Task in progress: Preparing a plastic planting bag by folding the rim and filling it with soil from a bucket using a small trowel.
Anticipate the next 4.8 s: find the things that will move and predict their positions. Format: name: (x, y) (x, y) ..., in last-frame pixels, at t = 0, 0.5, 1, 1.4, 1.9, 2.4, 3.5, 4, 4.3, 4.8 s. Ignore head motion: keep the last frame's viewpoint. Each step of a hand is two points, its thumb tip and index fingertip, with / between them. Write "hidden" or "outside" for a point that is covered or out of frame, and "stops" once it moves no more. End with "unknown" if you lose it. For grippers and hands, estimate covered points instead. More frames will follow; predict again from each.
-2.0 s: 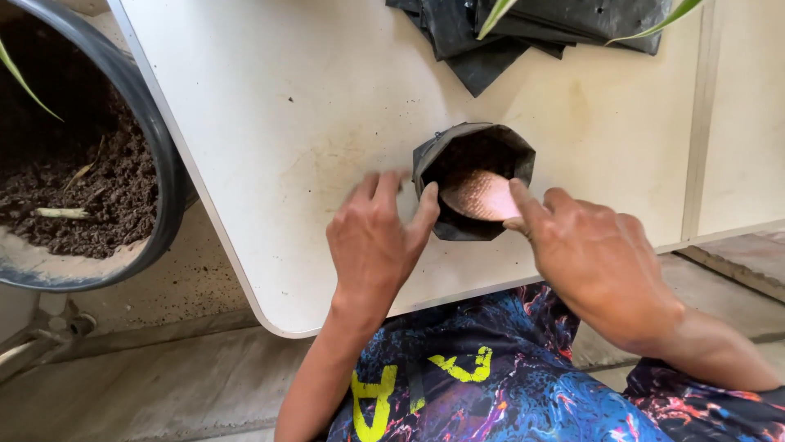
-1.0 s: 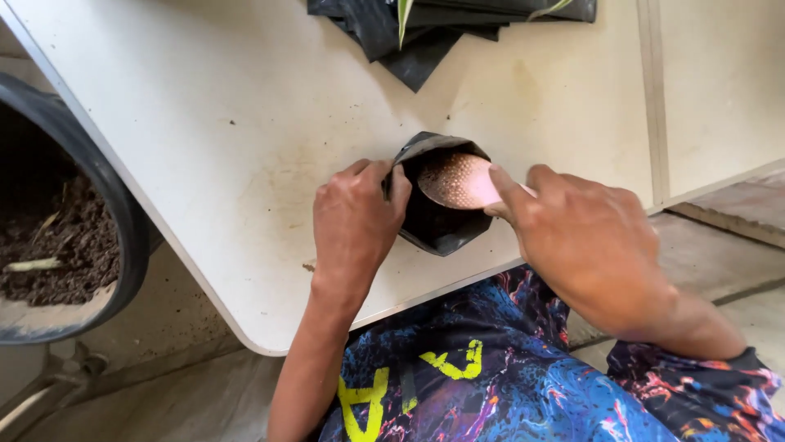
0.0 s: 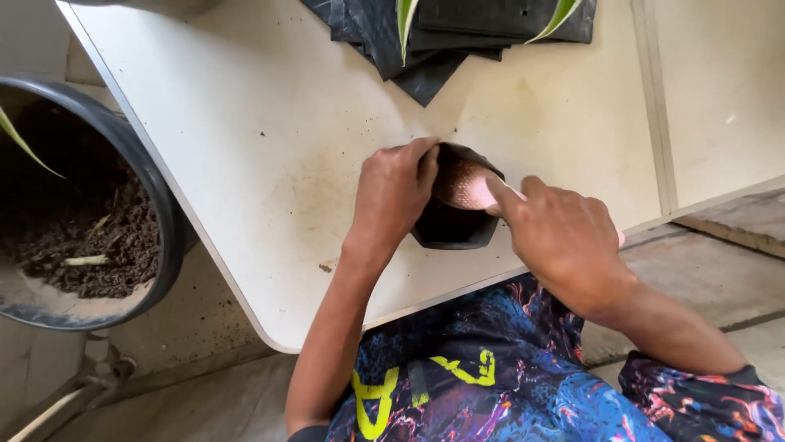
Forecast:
pink plastic scoop: (476, 188) (464, 231) (478, 238) (482, 259) (484, 229) (490, 252) (479, 266) (487, 247) (484, 242) (492, 230)
open black plastic planting bag: (455, 196) (448, 228) (468, 262) (466, 260) (466, 248) (474, 260) (469, 253) (462, 252) (464, 254) (467, 247)
left hand: (428, 157)/(434, 146) (389, 214)/(393, 203) (405, 257)/(409, 256) (414, 256)/(401, 242) (424, 256)/(406, 227) (466, 293)/(416, 227) (467, 282)/(418, 231) (468, 277)/(417, 235) (468, 277)/(415, 241) (465, 276)/(418, 231)
right hand: (522, 215)/(494, 183) (484, 256)/(489, 242) (495, 255)/(491, 244) (499, 281)/(500, 270) (503, 255)/(502, 251) (510, 278)/(501, 248) (501, 284)/(490, 252) (527, 232)/(497, 226) (533, 233)/(492, 227) (521, 221)/(494, 207)

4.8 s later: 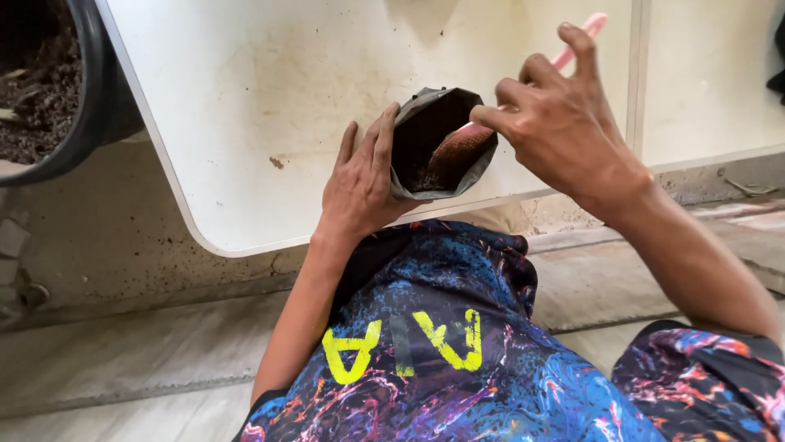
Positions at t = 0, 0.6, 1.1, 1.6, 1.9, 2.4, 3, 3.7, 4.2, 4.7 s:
pink plastic scoop: (470, 138) (471, 130) (466, 156) (458, 130) (493, 117) (487, 105) (333, 62) outside outside outside
open black plastic planting bag: (442, 144) (442, 144) (442, 146) (439, 141) (432, 145) (436, 152) (325, 120) (255, 103) stops
left hand: (433, 195)/(393, 119) (435, 197)/(395, 121) (430, 197)/(390, 111) (431, 192)/(402, 110) (432, 197)/(397, 106) (412, 142)/(396, 103) (272, 116)/(268, 78) outside outside outside
right hand: (501, 130)/(477, 110) (507, 144)/(487, 115) (475, 181)/(482, 174) (454, 155)/(454, 156) (502, 150)/(496, 139) (475, 154)/(487, 99) (377, 106)/(332, 56) (232, 37)/outside outside outside

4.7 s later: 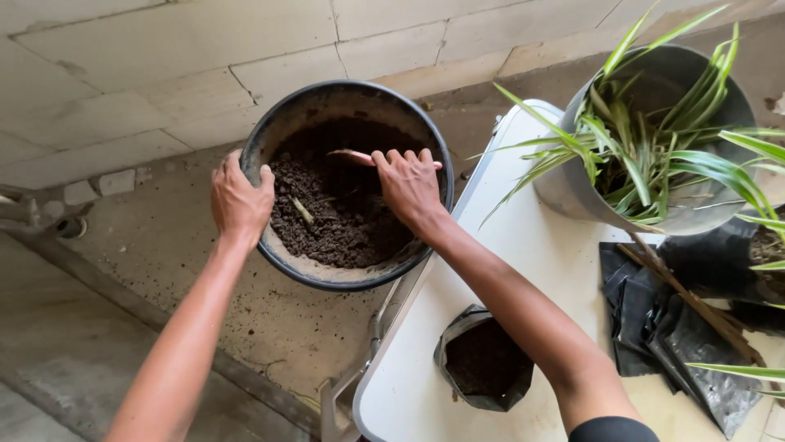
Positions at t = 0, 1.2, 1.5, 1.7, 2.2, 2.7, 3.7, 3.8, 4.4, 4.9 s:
pink plastic scoop: (362, 158) (358, 187) (331, 170) (324, 211) (340, 184) (336, 206) (342, 214) (342, 214) (335, 188) (401, 209)
left hand: (265, 174)/(245, 158) (258, 168)/(237, 150) (257, 168)/(232, 145) (257, 170)/(232, 147) (255, 169)/(239, 154) (257, 170)/(246, 163) (254, 170)/(250, 173) (254, 170)/(246, 166) (254, 169)/(245, 164) (263, 164)/(237, 147)
right hand: (385, 168)/(380, 161) (375, 182)/(381, 186) (372, 167)/(348, 162) (365, 199)/(326, 196) (384, 187)/(348, 165) (358, 199)/(351, 200) (366, 203)/(354, 200) (359, 206)/(350, 202) (355, 184)/(349, 174) (422, 216)/(412, 204)

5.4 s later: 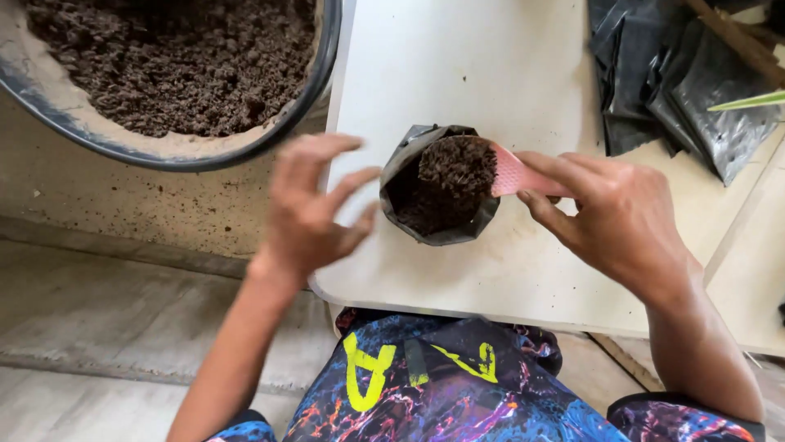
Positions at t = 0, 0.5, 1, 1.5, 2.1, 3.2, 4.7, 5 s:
pink plastic scoop: (497, 169) (472, 193) (523, 237) (531, 238) (549, 225) (533, 225) (545, 204) (532, 243)
open black plastic planting bag: (439, 185) (442, 185) (500, 219) (505, 221) (510, 232) (501, 228) (500, 218) (500, 219)
left hand: (371, 185)/(370, 155) (405, 182)/(404, 135) (474, 209)/(464, 169) (419, 97)/(413, 87) (529, 231)/(526, 225) (488, 112)/(487, 104) (482, 269)/(476, 180) (485, 264)/(476, 181)
right hand: (528, 188)/(519, 155) (536, 221)/(503, 199) (570, 264)/(552, 245) (573, 274)/(558, 247) (579, 262)/(573, 233) (557, 259)/(556, 227) (592, 248)/(567, 209) (560, 278)/(561, 228)

